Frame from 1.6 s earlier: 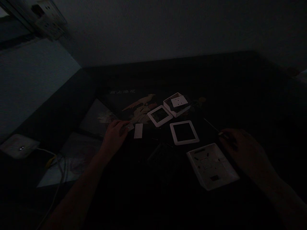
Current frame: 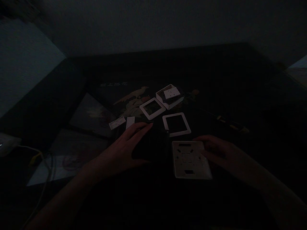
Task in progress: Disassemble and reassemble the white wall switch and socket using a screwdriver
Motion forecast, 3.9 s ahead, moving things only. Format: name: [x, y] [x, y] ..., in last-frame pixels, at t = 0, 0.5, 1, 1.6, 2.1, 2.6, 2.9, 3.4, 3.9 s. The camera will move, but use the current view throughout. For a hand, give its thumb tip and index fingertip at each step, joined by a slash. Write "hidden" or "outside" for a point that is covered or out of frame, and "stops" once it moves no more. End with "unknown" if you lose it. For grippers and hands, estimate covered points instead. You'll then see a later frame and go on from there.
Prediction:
white square mounting box: [191, 159] [176, 161] [178, 162] [178, 162] [178, 162] [176, 162] stops
black switch module plate: [152, 143] [151, 139] [156, 140] [164, 144] [172, 158] [174, 160] [174, 161] [175, 163] [175, 164]
left hand: [147, 159]/[153, 124] [152, 158]/[147, 118] [144, 147]/[160, 131] [156, 159]/[164, 136] [170, 174]/[168, 136] [172, 177]/[173, 138] [169, 178]/[171, 138] [166, 183]/[171, 140] [166, 180]/[170, 140]
right hand: [198, 148]/[192, 143] [186, 153]/[180, 140] [200, 142]/[190, 134] [201, 148]/[193, 147] [187, 173]/[185, 145] [188, 175]/[184, 149] [189, 174]/[184, 148] [191, 176]/[183, 153] [191, 175]/[182, 152]

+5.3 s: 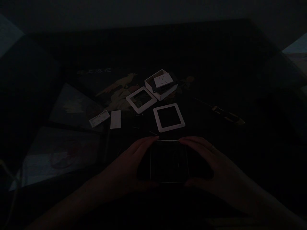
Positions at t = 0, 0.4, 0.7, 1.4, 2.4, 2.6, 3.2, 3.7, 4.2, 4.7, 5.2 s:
small metal screw: hidden hidden hidden hidden hidden [192, 151] [186, 155] [181, 157] [181, 156] [182, 155] [184, 161]
left hand: [153, 178]/[159, 140] [154, 179]/[159, 139] [152, 186]/[156, 134] [118, 155]/[119, 156] [196, 159]/[202, 165] [187, 160]/[195, 147] [167, 180]/[171, 142] [169, 177]/[171, 143] [172, 181]/[173, 145] [172, 184]/[172, 143] [174, 186]/[172, 144]
right hand: [185, 172]/[179, 143] [185, 173]/[180, 142] [185, 175]/[182, 138] [196, 152]/[192, 133] [196, 158]/[200, 156] [197, 154]/[192, 149] [192, 157]/[187, 160] [190, 159]/[180, 163] [190, 161]/[180, 162] [190, 161]/[181, 157] [193, 164]/[185, 163]

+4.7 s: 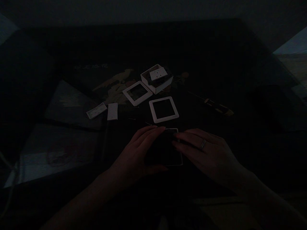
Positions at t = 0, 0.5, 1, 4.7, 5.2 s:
black and yellow screwdriver: [213, 105] [213, 105] [213, 105] [169, 115] [181, 124]
white square mounting box: [166, 148] [166, 148] [166, 148] [161, 142] [161, 142]
black switch module plate: [165, 147] [165, 147] [165, 147] [159, 142] [160, 142]
small metal screw: [174, 141] [175, 144] [175, 141] [151, 135] [158, 134]
left hand: [166, 168]/[165, 130] [167, 170]/[165, 131] [168, 169]/[167, 131] [154, 155]/[162, 140] [154, 155]/[161, 138]
right hand: [181, 145]/[173, 143] [183, 146]/[177, 147] [185, 146]/[177, 144] [164, 113]/[152, 105] [173, 133]/[174, 121]

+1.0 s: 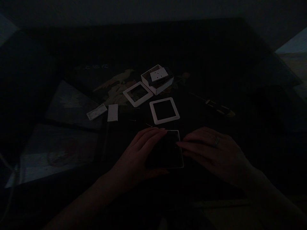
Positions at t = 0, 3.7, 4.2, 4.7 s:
black and yellow screwdriver: [215, 105] hidden [183, 130] [176, 122]
white square mounting box: [166, 150] [158, 145] stops
black switch module plate: [166, 149] [157, 144] stops
small metal screw: [177, 144] [152, 142] [160, 140] [162, 139]
left hand: [169, 171]/[168, 133] [154, 157]/[163, 142] [154, 157]/[162, 140] [155, 157]/[163, 140]

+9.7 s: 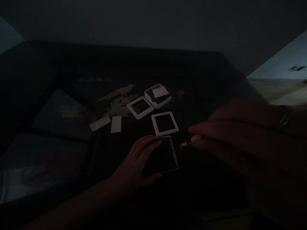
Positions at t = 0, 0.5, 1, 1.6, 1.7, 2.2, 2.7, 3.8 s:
black and yellow screwdriver: hidden hidden [195, 140] [196, 146] [196, 146] [196, 151] [190, 153] [188, 151]

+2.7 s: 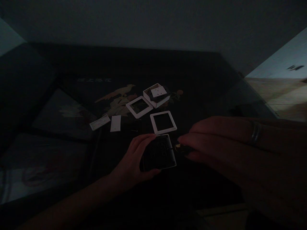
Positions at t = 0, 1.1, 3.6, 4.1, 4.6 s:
right hand: [211, 149]/[192, 158] [205, 146]/[184, 151] unknown

